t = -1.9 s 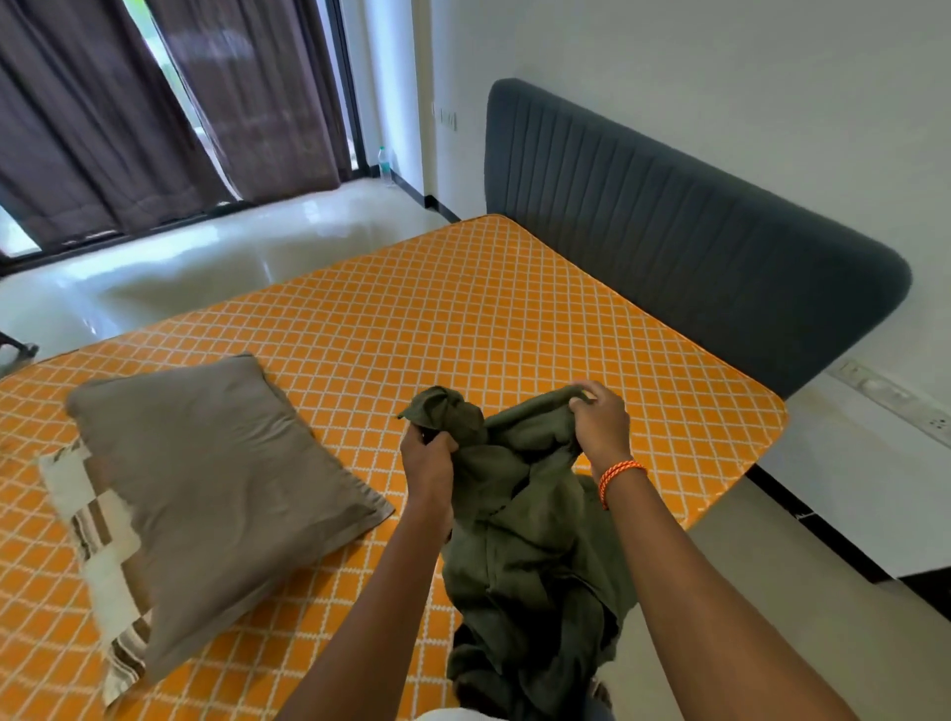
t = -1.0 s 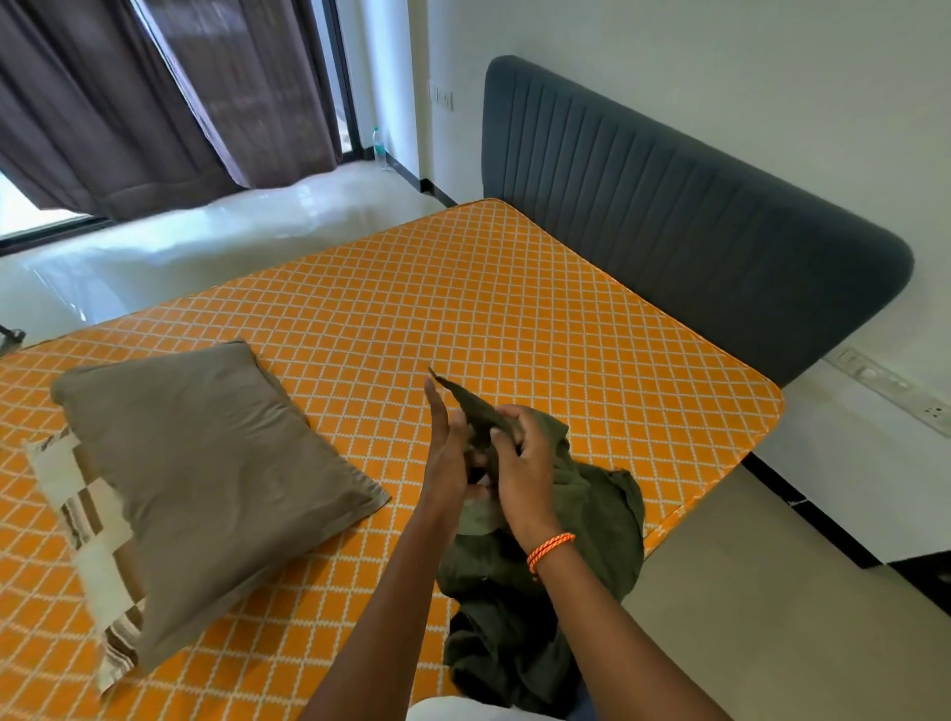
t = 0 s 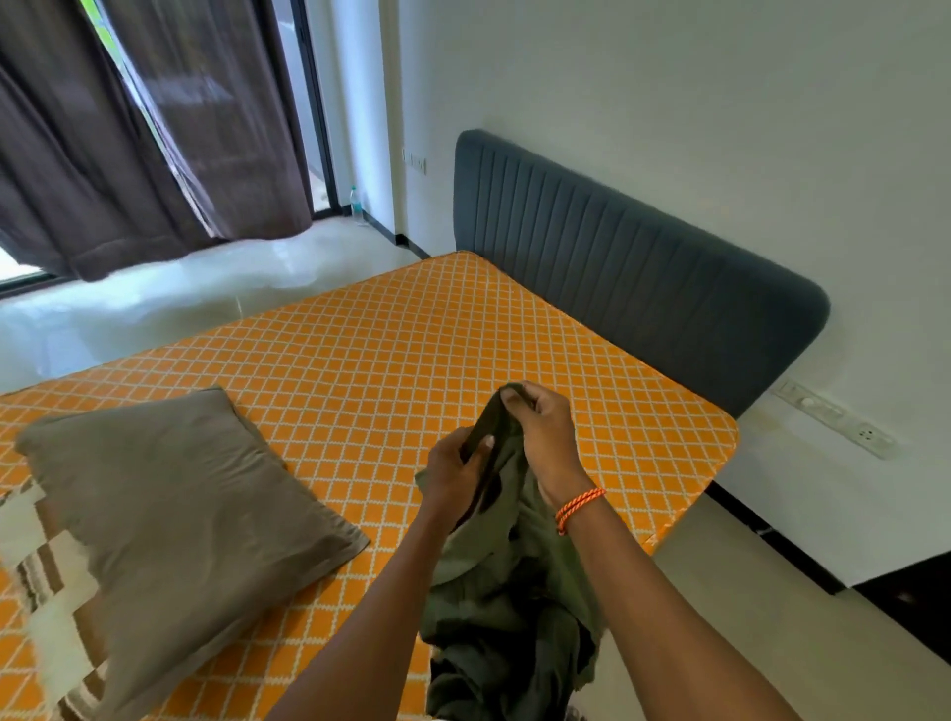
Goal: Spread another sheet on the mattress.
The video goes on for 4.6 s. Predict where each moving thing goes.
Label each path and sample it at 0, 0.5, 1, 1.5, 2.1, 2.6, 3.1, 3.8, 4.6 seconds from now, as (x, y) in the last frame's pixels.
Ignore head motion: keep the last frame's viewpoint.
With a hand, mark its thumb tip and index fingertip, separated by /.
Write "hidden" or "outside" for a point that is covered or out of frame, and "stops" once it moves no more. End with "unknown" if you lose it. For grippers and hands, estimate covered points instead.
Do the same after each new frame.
olive green bed sheet: (510, 572) (556, 423) (552, 385) (559, 348) (563, 342) (562, 320) (555, 301) (553, 294) (566, 333)
left hand: (488, 437)/(492, 445) (464, 324)/(468, 331) (514, 194)/(512, 164) (510, 214)/(513, 210) (404, 218)/(410, 225) (540, 112)/(541, 92) (439, 125)/(450, 128) (383, 148)/(404, 161) (383, 186)/(402, 174)
right hand: (506, 391)/(495, 405) (702, 210)/(701, 182) (528, 195)/(514, 191) (565, 118)/(562, 140) (653, 87)/(644, 65) (559, 89)/(544, 110) (584, 42)/(624, 76) (619, 62)/(630, 102) (658, 128)/(652, 124)

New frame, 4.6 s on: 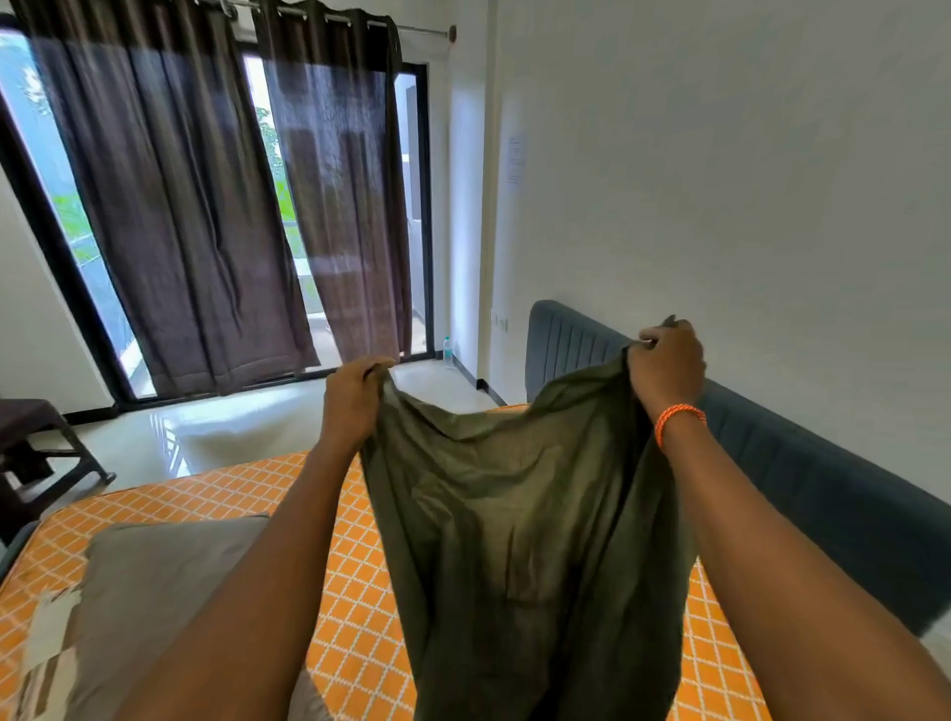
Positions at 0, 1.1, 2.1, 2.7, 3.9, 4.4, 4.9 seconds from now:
olive green bed sheet: (535, 550) (516, 568) (547, 510) (499, 374) (457, 578) (426, 697) outside
left hand: (370, 382)/(391, 372) (481, 363)/(482, 374) (387, 470)/(408, 460) (344, 222)/(368, 172) (314, 369)/(335, 368) (465, 457)/(465, 430) (457, 508)/(422, 484)
right hand: (642, 345)/(640, 339) (497, 371)/(488, 378) (678, 224)/(652, 224) (684, 56)/(659, 42) (517, 364)/(514, 372) (455, 426)/(453, 388) (453, 448)/(434, 450)

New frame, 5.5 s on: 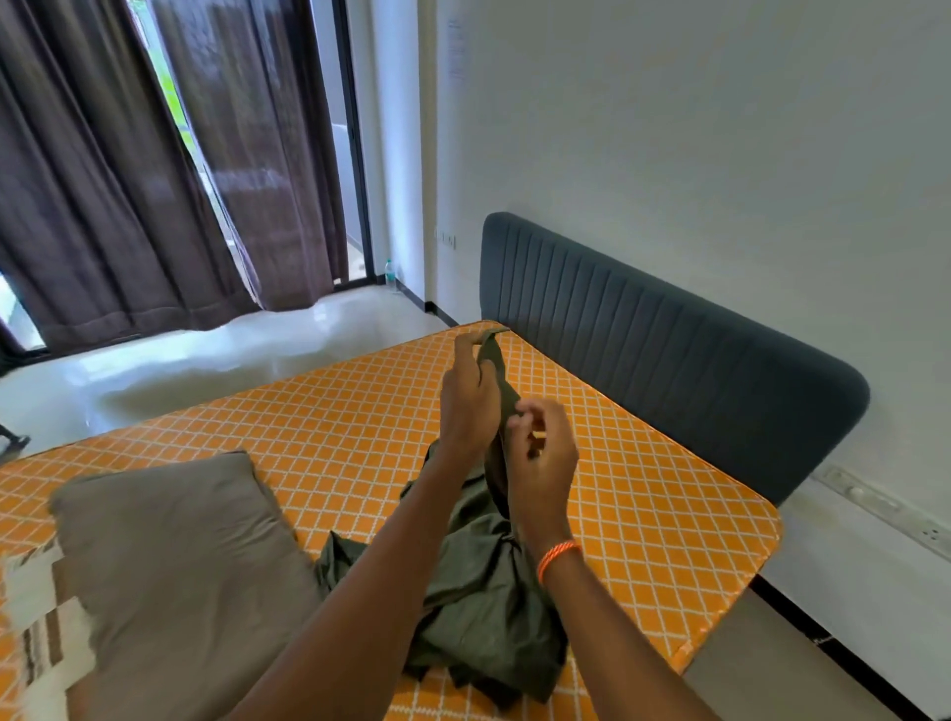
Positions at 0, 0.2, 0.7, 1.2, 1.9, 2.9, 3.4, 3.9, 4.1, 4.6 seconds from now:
olive green bed sheet: (475, 572) (473, 572) (480, 560) (499, 528) (495, 542) (513, 457) (502, 492) (517, 452) (519, 454) (500, 476)
left hand: (477, 362)/(487, 340) (480, 357)/(495, 325) (485, 343)/(520, 350) (513, 365)/(517, 306) (514, 312)/(520, 305) (502, 182)/(514, 229) (447, 232)/(473, 228) (508, 240)/(496, 201) (559, 236)/(542, 270) (481, 242)/(494, 265)
right hand: (521, 414)/(517, 408) (510, 429)/(532, 418) (530, 450)/(525, 456) (565, 376)/(554, 380) (546, 444)/(539, 455) (517, 161)/(519, 178) (542, 407)/(567, 438) (595, 193)/(591, 213) (551, 182)/(547, 187) (594, 412)/(581, 424)

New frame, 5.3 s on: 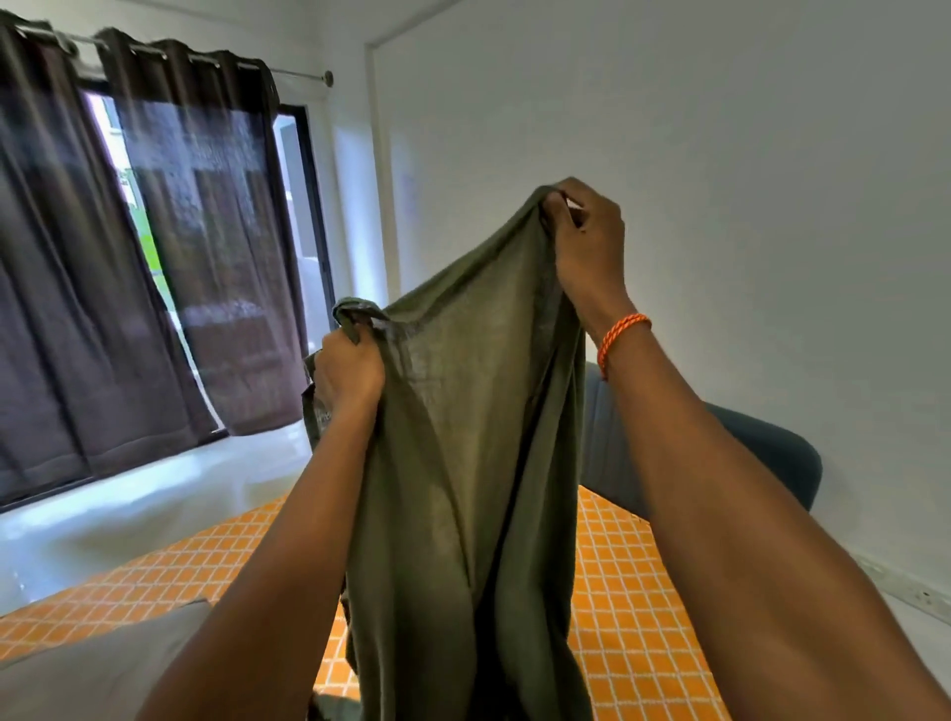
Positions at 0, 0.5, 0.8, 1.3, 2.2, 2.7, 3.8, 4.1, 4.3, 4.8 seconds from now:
olive green bed sheet: (468, 491) (516, 602) (513, 647) (508, 622) (525, 623) (579, 565) (720, 545) (705, 543) (678, 526) (510, 500)
left hand: (356, 315)/(372, 345) (493, 390)/(487, 409) (491, 405)/(509, 400) (395, 400)/(406, 387) (408, 426)/(422, 431) (517, 410)/(535, 398) (638, 421)/(647, 409) (629, 392)/(641, 380) (624, 363)/(634, 348) (437, 289)/(471, 261)
right hand: (553, 200)/(538, 217) (491, 372)/(493, 380) (588, 459)/(581, 467) (701, 532)/(699, 538) (733, 490)/(723, 467) (805, 468)/(815, 437) (796, 437)/(792, 418) (708, 414)/(709, 382) (630, 418)/(643, 359) (480, 317)/(478, 338)

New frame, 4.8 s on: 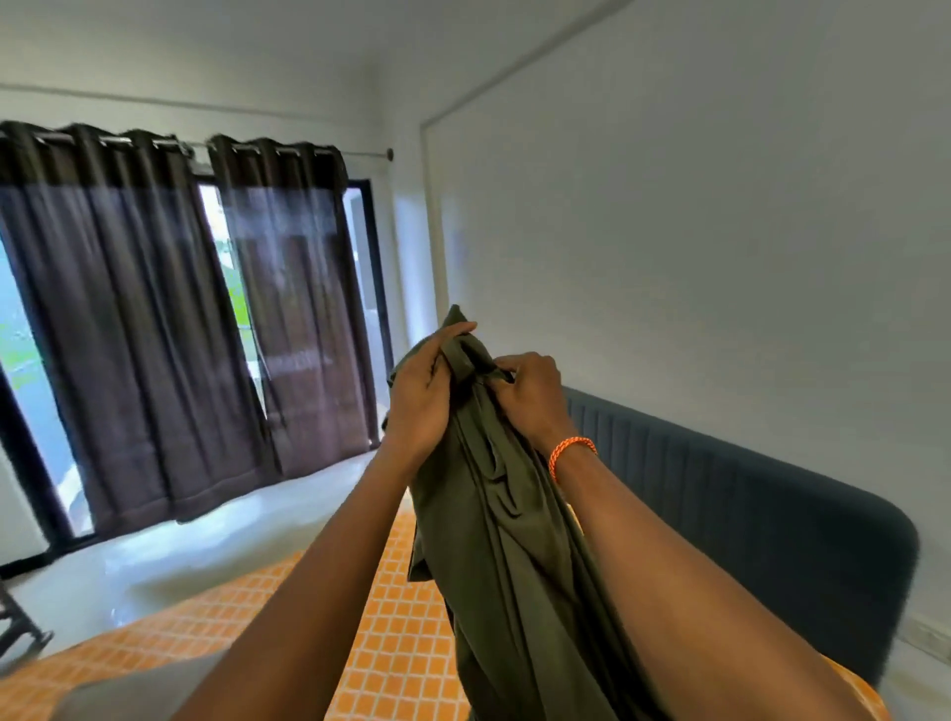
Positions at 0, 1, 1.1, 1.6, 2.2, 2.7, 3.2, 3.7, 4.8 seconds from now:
olive green bed sheet: (513, 557) (158, 319) (119, 292) (72, 201) (372, 317) (574, 405) (701, 488) (705, 566) (646, 666)
left hand: (444, 354)/(474, 328) outside outside outside outside (440, 151)/(443, 154) (591, 303)/(588, 306) (642, 419)/(636, 416) (594, 601)/(595, 600)
right hand: (489, 376)/(488, 396) outside outside outside outside (808, 137)/(800, 132) (886, 322)/(865, 328) (847, 464)/(838, 464) (633, 579)/(631, 586)

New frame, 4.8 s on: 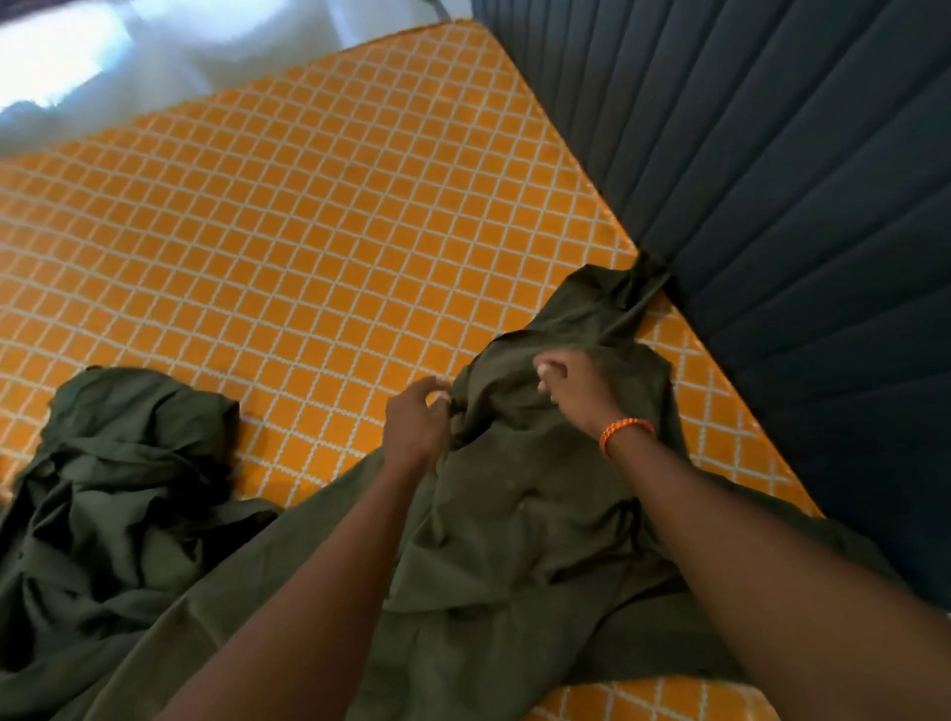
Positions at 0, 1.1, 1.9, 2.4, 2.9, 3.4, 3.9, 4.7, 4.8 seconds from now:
olive green bed sheet: (475, 543) (481, 410) (439, 376) (443, 310) (442, 302) (449, 351) (479, 405) (545, 493) (555, 506)
left hand: (444, 393)/(451, 386) (396, 333)/(324, 308) (265, 268)/(262, 252) (434, 276)/(401, 223) (436, 271)/(394, 213) (436, 279)/(422, 265) (543, 516)/(545, 494) (596, 606)/(589, 562) (605, 630)/(601, 586)
right hand: (546, 367)/(537, 374) (586, 266)/(603, 281) (469, 174)/(475, 195) (437, 274)/(451, 224) (436, 271)/(442, 210) (463, 254)/(456, 246) (564, 479)/(552, 452) (695, 633)/(677, 606) (731, 648)/(722, 637)

